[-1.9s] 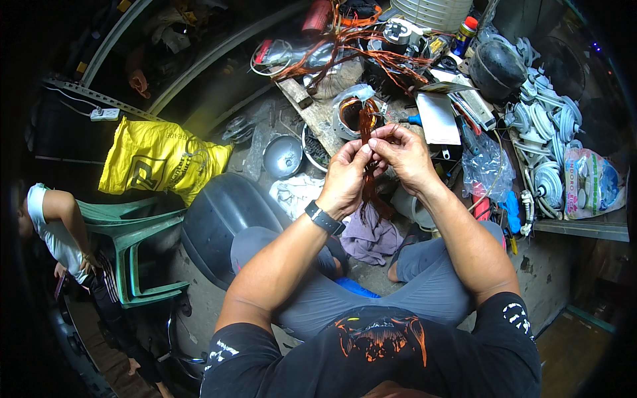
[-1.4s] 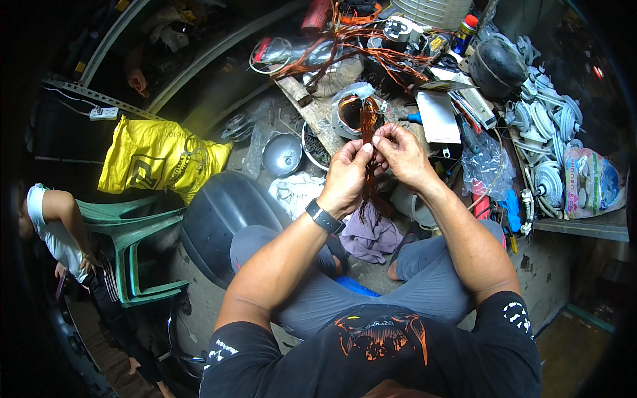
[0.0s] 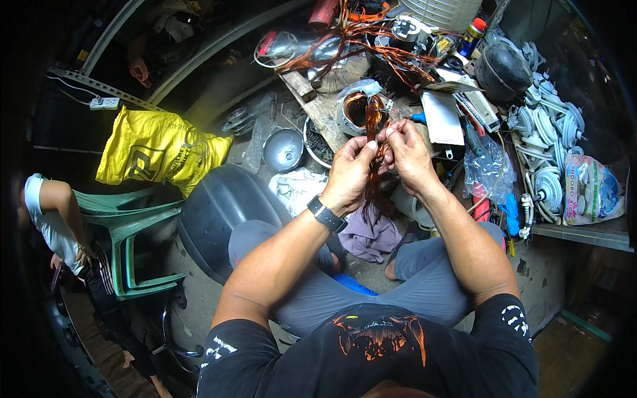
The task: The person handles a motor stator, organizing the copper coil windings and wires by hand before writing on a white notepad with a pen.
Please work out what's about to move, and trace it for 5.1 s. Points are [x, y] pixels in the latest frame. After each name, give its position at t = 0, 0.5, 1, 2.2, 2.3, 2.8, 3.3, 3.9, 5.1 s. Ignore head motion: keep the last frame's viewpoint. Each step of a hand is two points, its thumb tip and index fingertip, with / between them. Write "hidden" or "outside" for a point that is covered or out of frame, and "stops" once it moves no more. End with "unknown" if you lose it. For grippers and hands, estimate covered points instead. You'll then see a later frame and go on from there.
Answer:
copper winding wire bundle: [372, 137] [371, 138] [371, 137] [368, 135] [369, 136] [372, 137] [370, 136] [374, 131] [362, 129]
left hand: [373, 141]/[380, 141] [374, 144]/[381, 142] [373, 142]/[380, 141] [372, 140]/[378, 138] [373, 142]/[377, 140] [375, 143]/[380, 142] [373, 141]/[378, 139] [374, 135]/[382, 140] [376, 138]/[366, 125]
right hand: [385, 128]/[385, 131] [377, 133]/[378, 135] [379, 132]/[380, 134] [380, 128]/[381, 127] [379, 130]/[381, 131] [380, 127]/[380, 127] [386, 126]/[386, 125] [394, 131]/[395, 134] [391, 159]/[395, 150]

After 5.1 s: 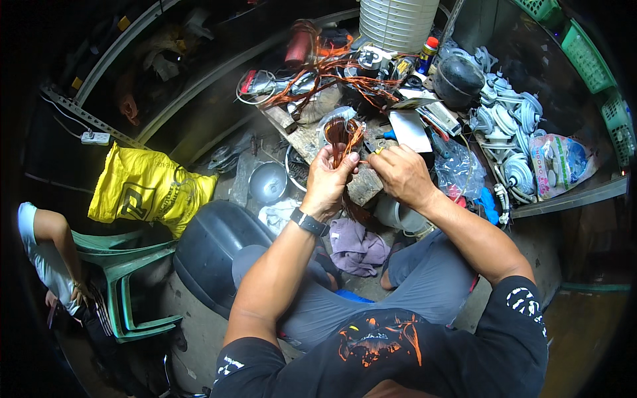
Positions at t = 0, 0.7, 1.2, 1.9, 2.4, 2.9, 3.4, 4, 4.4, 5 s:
copper winding wire bundle: [343, 149] [347, 143] [346, 141] [351, 148] [358, 147] [355, 148] stops
left hand: [356, 155]/[346, 146] [355, 152]/[343, 144] [345, 148]/[354, 152] [352, 157]/[357, 160] [361, 154]/[366, 160] [354, 155]/[359, 158] [359, 158]/[363, 158] [355, 155]/[360, 158] [352, 154]/[361, 158] [351, 155]/[356, 157]
right hand: [371, 171]/[374, 163] [365, 161]/[363, 172] [359, 146]/[359, 133] [357, 154]/[359, 154] [366, 150]/[364, 150] [364, 149]/[363, 150] [364, 144]/[363, 144] [366, 143]/[364, 145] [362, 146]/[362, 147] [365, 148]/[363, 149]

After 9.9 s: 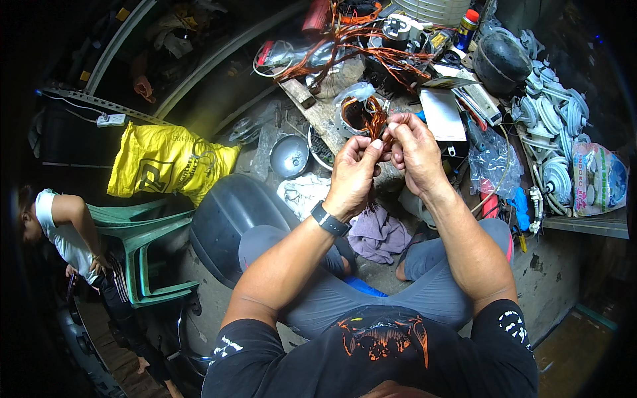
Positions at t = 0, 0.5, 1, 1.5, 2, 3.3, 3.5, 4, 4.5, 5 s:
copper winding wire bundle: [377, 132] [374, 132] [376, 132] [381, 131] [380, 133] [370, 118] [369, 118] stops
left hand: [379, 143]/[378, 143] [375, 142]/[377, 142] [385, 142]/[386, 146] [389, 151]/[394, 144] [388, 159]/[391, 151] [377, 132]/[388, 129] [375, 132]/[388, 133] [378, 136]/[384, 138] [371, 131]/[376, 133] [371, 132]/[375, 135]
right hand: [392, 123]/[392, 122] [395, 122]/[394, 125] [403, 133]/[398, 121] [419, 149]/[420, 160] [411, 158]/[412, 162] [409, 107]/[414, 92] [385, 126]/[387, 121] [380, 126]/[382, 125] stops

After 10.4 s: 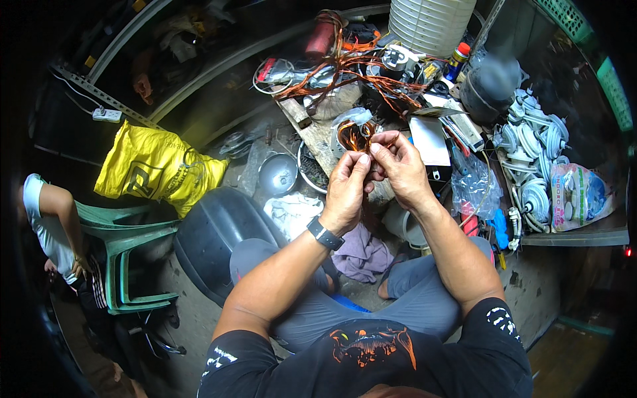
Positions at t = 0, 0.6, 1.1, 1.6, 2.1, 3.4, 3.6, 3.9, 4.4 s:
right hand: [376, 144]/[375, 143] [373, 147]/[374, 148] [374, 147]/[375, 148] [373, 147]/[372, 148] [376, 143]/[377, 145] [383, 140]/[383, 140] [382, 140]/[381, 138] [378, 142]/[378, 141] [390, 140]/[390, 141]

